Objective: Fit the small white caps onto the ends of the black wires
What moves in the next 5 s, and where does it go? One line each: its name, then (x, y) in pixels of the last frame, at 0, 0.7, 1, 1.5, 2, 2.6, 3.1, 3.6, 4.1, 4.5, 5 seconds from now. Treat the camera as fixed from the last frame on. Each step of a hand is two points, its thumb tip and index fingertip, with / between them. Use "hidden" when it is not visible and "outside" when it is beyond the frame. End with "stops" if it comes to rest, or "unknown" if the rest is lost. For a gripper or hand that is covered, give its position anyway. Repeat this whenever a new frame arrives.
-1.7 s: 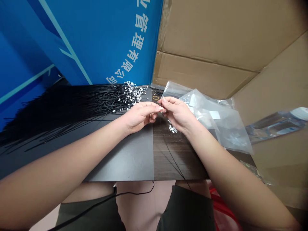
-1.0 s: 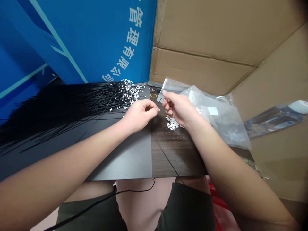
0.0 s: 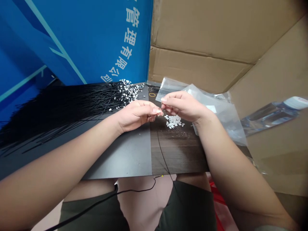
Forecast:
thin black wire: (161, 151) (159, 147) (160, 148) (165, 145) (156, 155) (162, 155) (161, 155) (161, 152) (158, 152) (161, 151) (163, 151)
small white cap: (160, 112) hidden hidden hidden hidden (161, 116) (159, 111) hidden hidden hidden (149, 99)
left hand: (160, 113)/(160, 114) (155, 109)/(154, 113) (154, 111)/(154, 114) (151, 103)/(151, 106) (156, 119)/(155, 119) (161, 119)/(158, 119) (160, 113)/(158, 113) (155, 109)/(153, 112) (152, 109)/(152, 113) (154, 105)/(152, 108) (150, 100)/(148, 101)
right hand: (160, 100)/(165, 108) (155, 97)/(158, 105) (159, 102)/(159, 106) (177, 114)/(180, 119) (167, 116)/(168, 119) (166, 110)/(165, 113) (159, 102)/(161, 108) (153, 105)/(155, 106) (150, 103)/(153, 105) (158, 96)/(160, 99) (150, 105)/(154, 105)

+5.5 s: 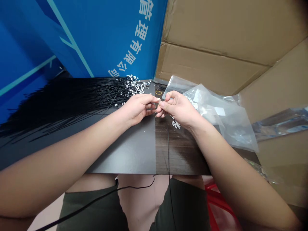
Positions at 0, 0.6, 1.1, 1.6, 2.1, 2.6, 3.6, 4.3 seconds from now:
left hand: (160, 101)/(157, 104) (160, 102)/(157, 104) (160, 102)/(158, 103) (160, 99)/(158, 103) (159, 100)/(157, 103) (160, 99)/(157, 102) (160, 99)/(157, 102) (157, 97)/(155, 98)
right hand: (156, 103)/(168, 100) (158, 105)/(167, 102) (159, 105)/(168, 102) (159, 102)/(169, 101) (158, 101)/(166, 101) (157, 101)/(167, 101) (157, 98)/(165, 101) (157, 104)/(160, 107)

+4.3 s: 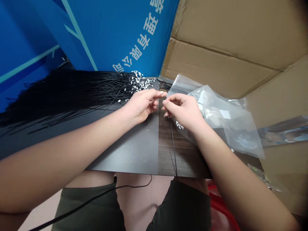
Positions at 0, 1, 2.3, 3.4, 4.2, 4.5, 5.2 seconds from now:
thin black wire: (174, 150) (183, 150) (193, 146) (194, 145) (191, 146) (190, 146) (193, 146)

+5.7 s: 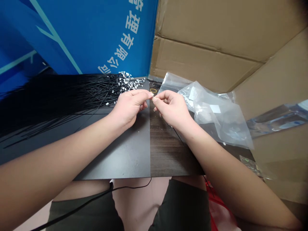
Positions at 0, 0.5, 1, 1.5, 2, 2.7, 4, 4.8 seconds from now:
thin black wire: (184, 144) (183, 145) (182, 145) (187, 144) (187, 145) (187, 144) (176, 146) (152, 152)
left hand: (154, 96)/(152, 98) (154, 97)/(153, 98) (154, 90)/(152, 96) (156, 96)/(152, 97) (159, 98)/(151, 100) (159, 97)/(150, 102) (151, 100)/(147, 105) (155, 100)/(153, 104)
right hand: (153, 100)/(155, 103) (154, 98)/(154, 102) (156, 97)/(156, 100) (155, 101)/(157, 104) (155, 102)/(156, 105) (156, 102)/(156, 104) (155, 102)/(150, 99) (157, 96)/(155, 96)

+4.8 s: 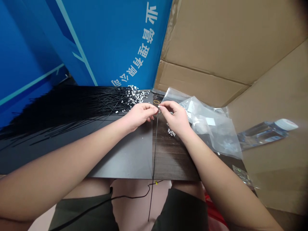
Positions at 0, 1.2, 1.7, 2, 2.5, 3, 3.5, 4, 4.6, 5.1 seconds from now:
thin black wire: (154, 156) (139, 156) (132, 153) (130, 153) (130, 153) (130, 154) (130, 153) (132, 151) (125, 152) (127, 152)

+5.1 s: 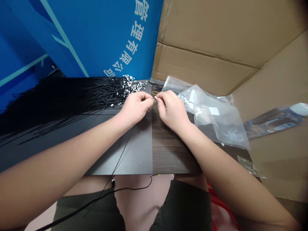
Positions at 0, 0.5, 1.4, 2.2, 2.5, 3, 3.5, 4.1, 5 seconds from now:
thin black wire: hidden hidden hidden hidden hidden (164, 66) (165, 97) (167, 142) (164, 145)
small white cap: hidden hidden hidden hidden hidden hidden (146, 81) (162, 100) (163, 98)
left hand: (155, 102)/(152, 106) (154, 102)/(152, 106) (111, 68)/(106, 68) (158, 116)/(165, 119) (158, 113)/(165, 116) (147, 98)/(153, 97) (141, 78)/(144, 84) (168, 103)/(163, 103) (167, 100)/(166, 106)
right hand: (159, 100)/(156, 101) (159, 101)/(155, 102) (184, 83)/(181, 85) (161, 86)/(160, 85) (156, 89)/(155, 89) (169, 36)/(172, 38) unknown

